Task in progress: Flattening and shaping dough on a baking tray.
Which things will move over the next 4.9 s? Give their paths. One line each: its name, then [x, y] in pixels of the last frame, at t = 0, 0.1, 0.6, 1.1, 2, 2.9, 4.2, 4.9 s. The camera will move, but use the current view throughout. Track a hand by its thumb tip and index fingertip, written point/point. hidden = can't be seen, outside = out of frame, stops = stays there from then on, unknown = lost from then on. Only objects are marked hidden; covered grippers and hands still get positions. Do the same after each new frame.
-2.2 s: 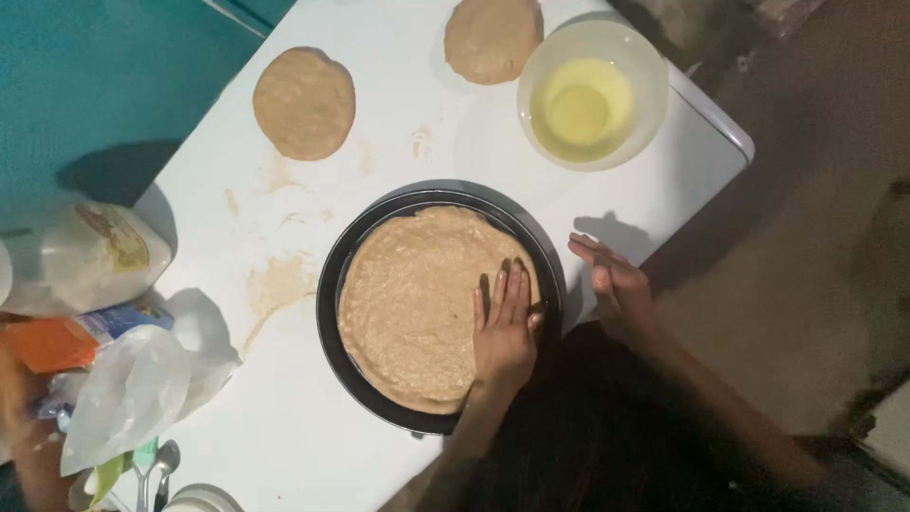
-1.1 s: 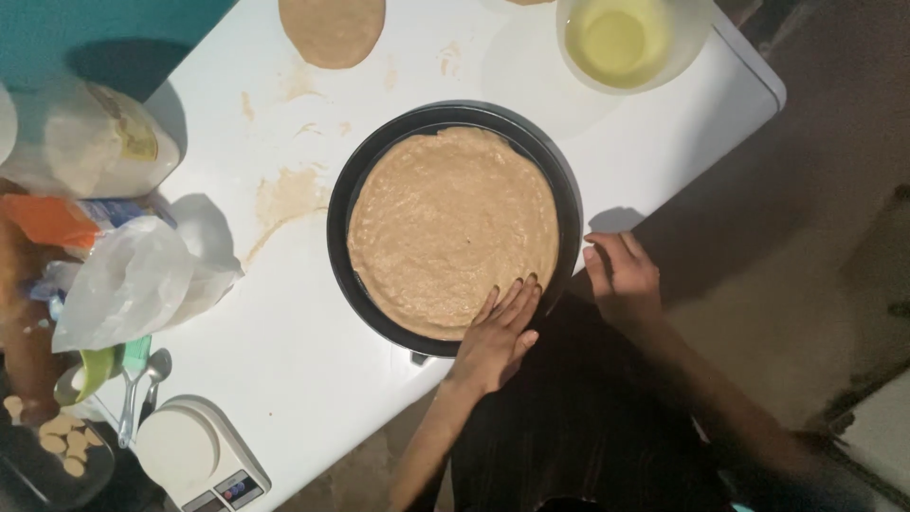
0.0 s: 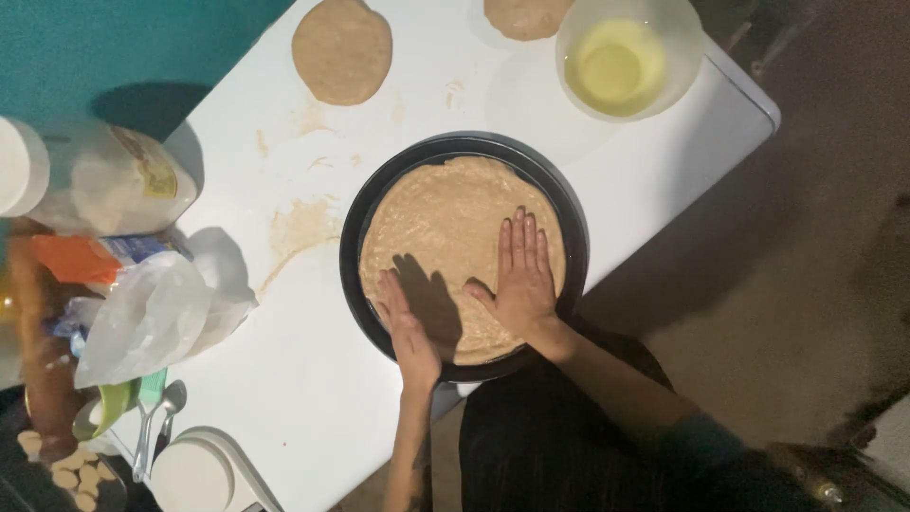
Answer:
left hand: [408, 314]/[388, 271] [404, 307]/[384, 263] [397, 300]/[390, 258] [376, 297]/[376, 255] [288, 338]/[330, 291] [444, 248]/[412, 206] [446, 225]/[423, 175] [422, 266]/[398, 226]
right hand: [465, 281]/[511, 219] [463, 283]/[508, 223] [436, 291]/[477, 229] [419, 288]/[449, 223] [393, 332]/[389, 273] [426, 254]/[428, 193] [456, 245]/[460, 171] [475, 291]/[478, 206]

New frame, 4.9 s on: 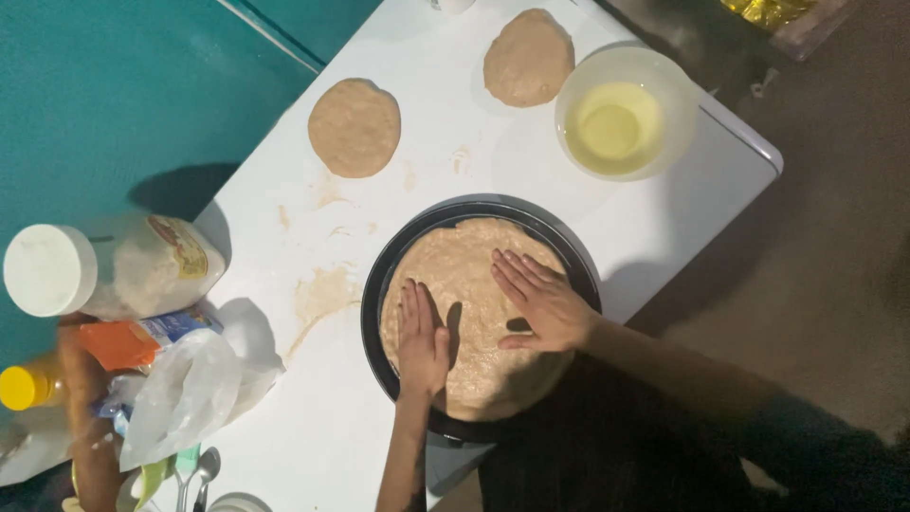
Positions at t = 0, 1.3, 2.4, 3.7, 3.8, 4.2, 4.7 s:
left hand: [445, 323]/[419, 282] [515, 395]/[498, 346] [489, 359]/[457, 317] [420, 388]/[401, 347] [420, 385]/[402, 347] [509, 428]/[492, 380] [475, 436]/[463, 394]
right hand: [499, 346]/[497, 260] [532, 438]/[517, 351] [504, 401]/[497, 315] [460, 429]/[456, 355] [462, 426]/[457, 356] [551, 434]/[505, 373] [570, 439]/[515, 381]

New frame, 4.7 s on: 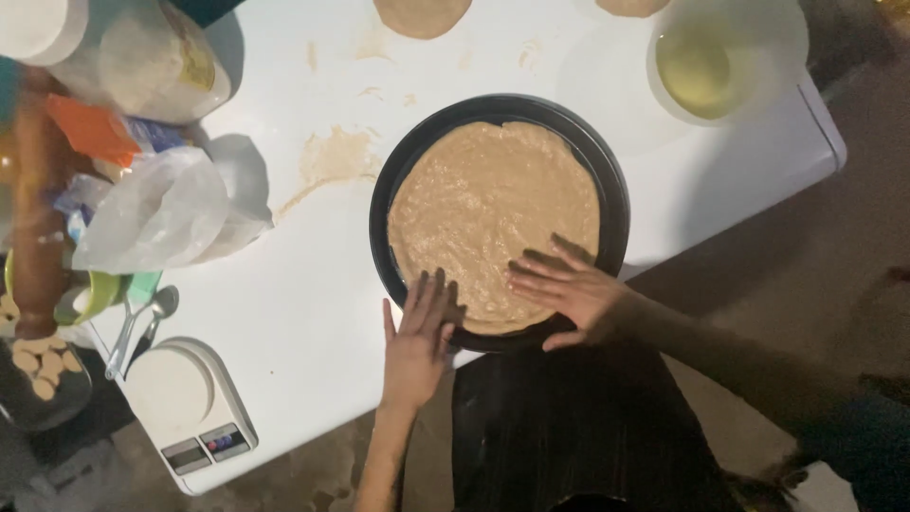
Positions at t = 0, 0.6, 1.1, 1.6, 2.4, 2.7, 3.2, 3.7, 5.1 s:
left hand: [457, 330]/[455, 288] [425, 330]/[416, 303] [402, 345]/[392, 319] [381, 364]/[366, 339] [395, 306]/[377, 279] [425, 264]/[410, 233] [444, 274]/[425, 249] [435, 157]/[419, 129] [467, 70]/[469, 48]
right hand: [549, 356]/[510, 290] [558, 367]/[498, 317] [579, 342]/[527, 323] [470, 358]/[435, 292] [417, 283]/[409, 205] [437, 239]/[424, 168] outside outside [493, 78]/[475, 47]

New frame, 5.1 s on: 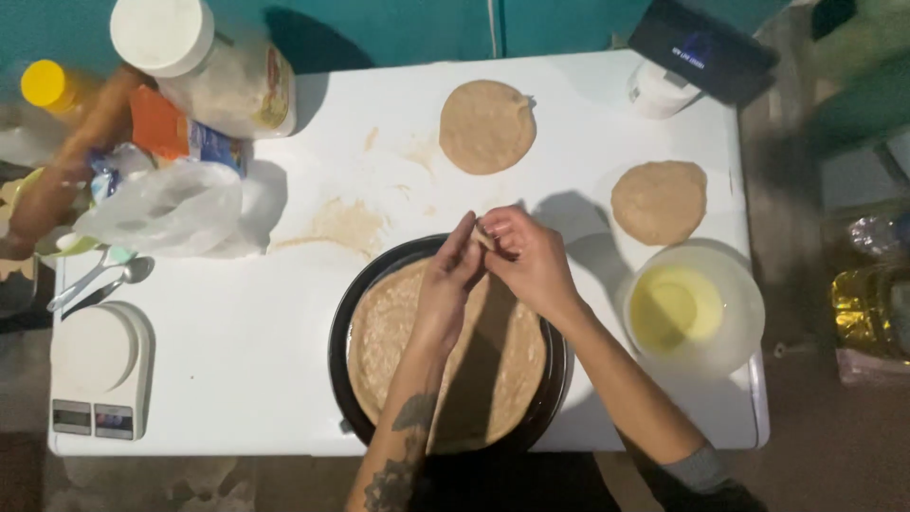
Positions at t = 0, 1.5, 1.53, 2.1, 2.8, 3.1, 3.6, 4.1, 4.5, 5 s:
small piece of dough: [482, 236] [390, 473] [389, 469] [402, 430] [436, 409] [436, 393] [434, 387] [437, 371] [435, 346] [434, 346]
left hand: [464, 245]/[477, 225] [384, 467]/[382, 455] [383, 467]/[381, 455] [393, 433]/[397, 421] [431, 415]/[426, 406] [430, 398]/[432, 385] [429, 399]/[430, 375] [426, 373]/[429, 355] [433, 356]/[433, 338] [409, 379]/[412, 344]
right hand: [483, 258]/[480, 229] [398, 461]/[407, 418] [400, 453]/[415, 407] [408, 451]/[413, 418] [439, 418]/[446, 401] [444, 401]/[444, 395] [442, 403]/[446, 379] [444, 379]/[446, 363] [442, 356]/[446, 344] [432, 396]/[434, 363]

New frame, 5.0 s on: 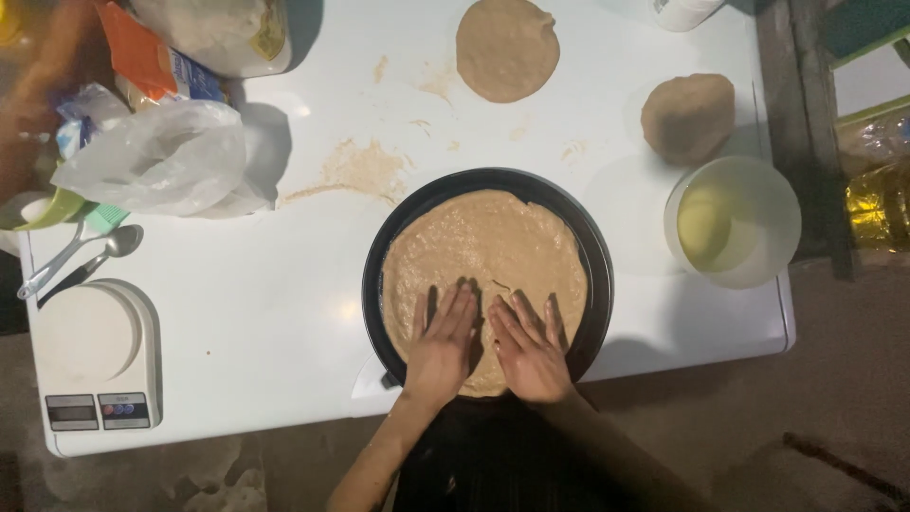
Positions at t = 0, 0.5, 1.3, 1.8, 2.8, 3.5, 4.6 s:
left hand: [473, 328]/[471, 291] [446, 345]/[442, 311] [490, 344]/[486, 299] [447, 335]/[435, 294] [485, 348]/[492, 301] [451, 337]/[448, 298] [483, 357]/[489, 312]
right hand: [497, 342]/[496, 308] [470, 346]/[478, 300] [500, 342]/[511, 293] [471, 363]/[493, 303] [486, 353]/[505, 294] [490, 378]/[515, 314] [493, 363]/[524, 302]

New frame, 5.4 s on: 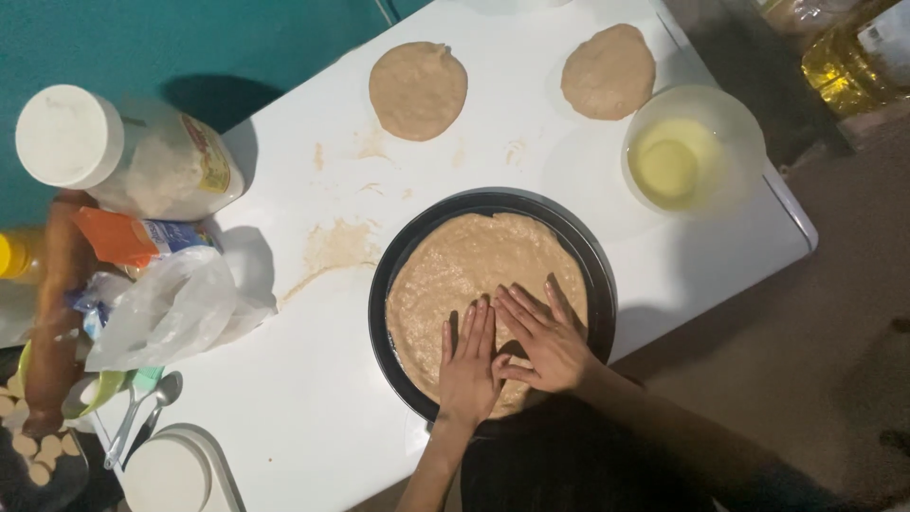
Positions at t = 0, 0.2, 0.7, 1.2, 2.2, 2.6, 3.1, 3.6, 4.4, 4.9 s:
left hand: [510, 350]/[489, 305] [509, 341]/[489, 296] [487, 284]/[474, 243] [488, 278]/[471, 232] [469, 314]/[439, 273] [519, 358]/[501, 306] [457, 349]/[429, 304] [463, 352]/[442, 312] [495, 356]/[479, 315] [505, 364]/[478, 316]
right hand: [497, 373]/[501, 298] [498, 361]/[504, 286] [496, 304]/[505, 232] [478, 297]/[482, 226] [512, 325]/[530, 254] [542, 334]/[570, 272] [483, 379]/[490, 305] [493, 374]/[507, 291] [499, 390]/[499, 303] [502, 398]/[499, 320]

